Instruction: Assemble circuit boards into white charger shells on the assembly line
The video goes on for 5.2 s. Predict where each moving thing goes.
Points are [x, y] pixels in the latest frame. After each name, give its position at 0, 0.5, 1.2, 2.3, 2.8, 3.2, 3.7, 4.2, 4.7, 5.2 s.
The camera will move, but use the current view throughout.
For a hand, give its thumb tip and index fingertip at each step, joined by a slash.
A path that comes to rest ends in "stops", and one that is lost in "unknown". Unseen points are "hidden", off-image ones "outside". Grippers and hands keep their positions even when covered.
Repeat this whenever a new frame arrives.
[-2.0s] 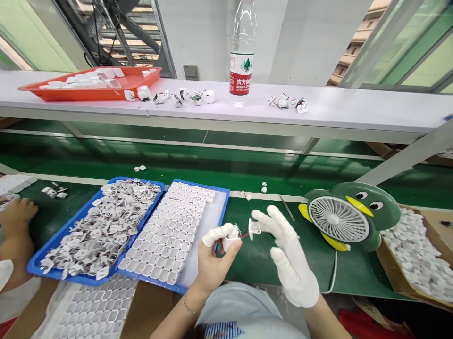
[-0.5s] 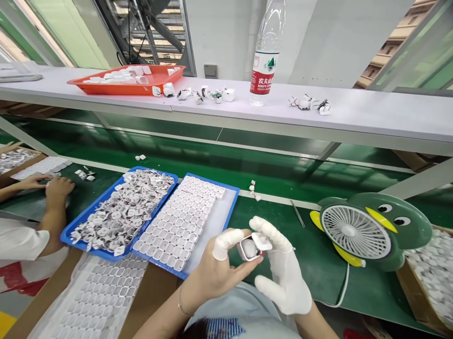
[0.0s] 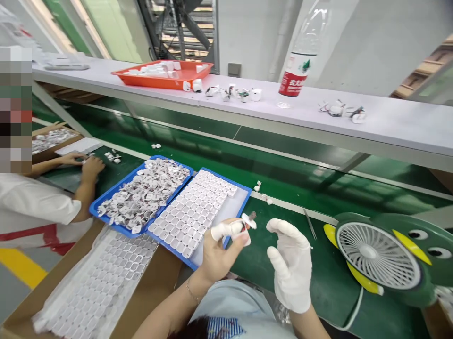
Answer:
white charger shell: [239, 234] [184, 225] hidden hidden hidden [204, 233] [241, 234] [243, 221] [243, 220] [252, 214]
circuit board with wired white cap: [248, 221] hidden hidden hidden hidden [210, 222] [238, 221] [243, 209] [231, 209] [238, 201]
circuit board with wired white cap: [258, 186] [258, 186] [258, 186] hidden [266, 193] [267, 216] [271, 217] stops
black tweezers: hidden [281, 240] [281, 240] hidden hidden hidden hidden [285, 244] [269, 256] [262, 233]
left hand: [246, 235]/[245, 230] [180, 215]/[183, 217] [167, 225]/[171, 230] unknown
right hand: [267, 246]/[277, 226] [219, 239]/[220, 225] [152, 227]/[147, 205] unknown

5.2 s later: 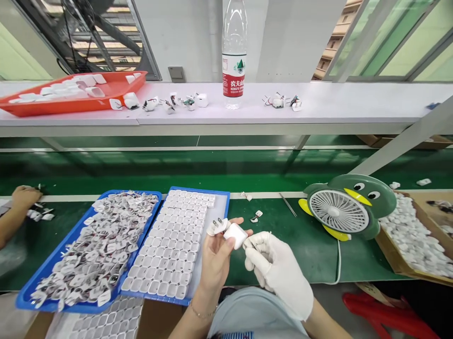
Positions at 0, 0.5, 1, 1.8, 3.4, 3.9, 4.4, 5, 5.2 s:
white charger shell: [235, 235] [240, 230] [248, 238] [218, 226] [56, 231] [57, 225] hidden hidden hidden
circuit board with wired white cap: [217, 227] [223, 224] [232, 234] hidden hidden hidden hidden hidden hidden
circuit board with wired white cap: [256, 217] [256, 217] [256, 217] [256, 217] hidden hidden [244, 223] [265, 226] [278, 233]
black tweezers: [252, 246] [252, 243] [258, 252] [278, 259] hidden hidden [276, 220] stops
white charger shell: hidden hidden hidden hidden hidden hidden hidden [227, 208] [244, 218]
left hand: [235, 237]/[231, 224] [249, 233]/[238, 221] [253, 245]/[247, 230] [209, 219]/[213, 217] [60, 225]/[60, 224] [74, 220]/[73, 218] [184, 224]/[186, 221] [232, 210]/[231, 208] [245, 225]/[242, 211]
right hand: [243, 244]/[246, 253] [245, 242]/[249, 248] [253, 249]/[263, 252] [254, 234]/[261, 237] unknown

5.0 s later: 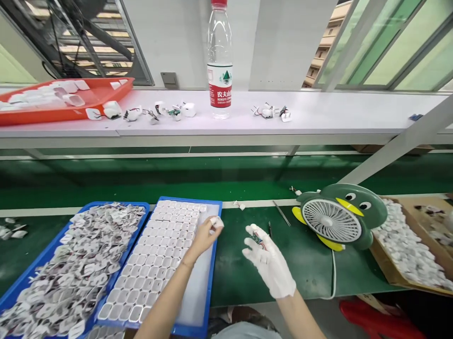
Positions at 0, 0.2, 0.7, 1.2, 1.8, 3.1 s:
circuit board with wired white cap: [258, 241] [273, 249] [276, 257] [277, 265] [268, 275] [282, 278]
white charger shell: [217, 223] [234, 237] [227, 256] [257, 268] [257, 279] [275, 297]
left hand: [223, 225]/[223, 222] [235, 244]/[232, 229] [243, 252]/[231, 249] [263, 279]/[258, 251] [263, 285]/[264, 260] [291, 304]/[284, 295]
right hand: [259, 234]/[254, 227] [276, 241]/[269, 233] [282, 259]/[276, 241] [290, 275]/[282, 260] [285, 286]/[275, 269] [283, 295]/[287, 286]

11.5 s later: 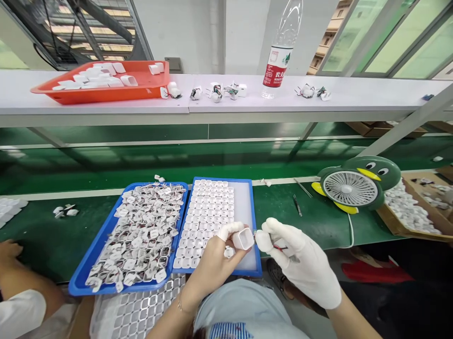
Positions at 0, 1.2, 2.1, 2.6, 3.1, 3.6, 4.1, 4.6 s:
circuit board with wired white cap: [265, 241] [247, 228] [259, 265] [255, 260] [254, 261] [256, 261] [229, 222] [227, 230]
white charger shell: [243, 239] [248, 245] [250, 252] [252, 263] [251, 263] [253, 265] [242, 238] [245, 243]
left hand: [246, 248]/[245, 228] [253, 248]/[245, 234] [254, 266]/[257, 239] [265, 282]/[261, 251] [260, 280]/[255, 252] [261, 280]/[259, 259] [239, 224]/[245, 238] [239, 229]/[243, 240]
right hand: [269, 244]/[270, 221] [282, 255]/[293, 218] [265, 273]/[257, 251] [270, 283]/[259, 279] [268, 278]/[260, 277] [269, 280]/[261, 278] [243, 250]/[244, 224] [238, 246]/[241, 226]

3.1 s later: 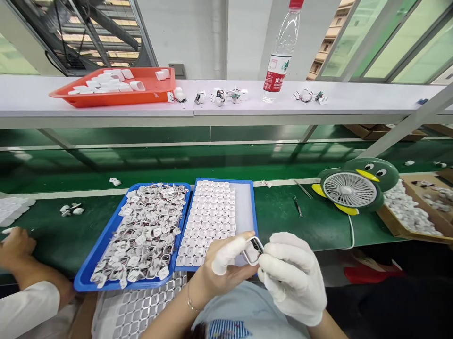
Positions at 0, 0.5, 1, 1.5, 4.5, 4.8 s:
circuit board with wired white cap: [256, 249] [257, 249] [231, 217] [230, 225] hidden hidden
white charger shell: [252, 250] [254, 252] [244, 232] [246, 237] hidden hidden
left hand: [261, 267]/[256, 239] [262, 268]/[259, 246] [241, 218]/[246, 232] [241, 223]/[245, 234] [230, 193]/[228, 192] [236, 187]/[233, 185]
right hand: [268, 264]/[260, 262] [269, 266]/[261, 262] [245, 244]/[246, 219] [240, 239]/[243, 221] [262, 170]/[264, 167] [278, 173]/[276, 172]

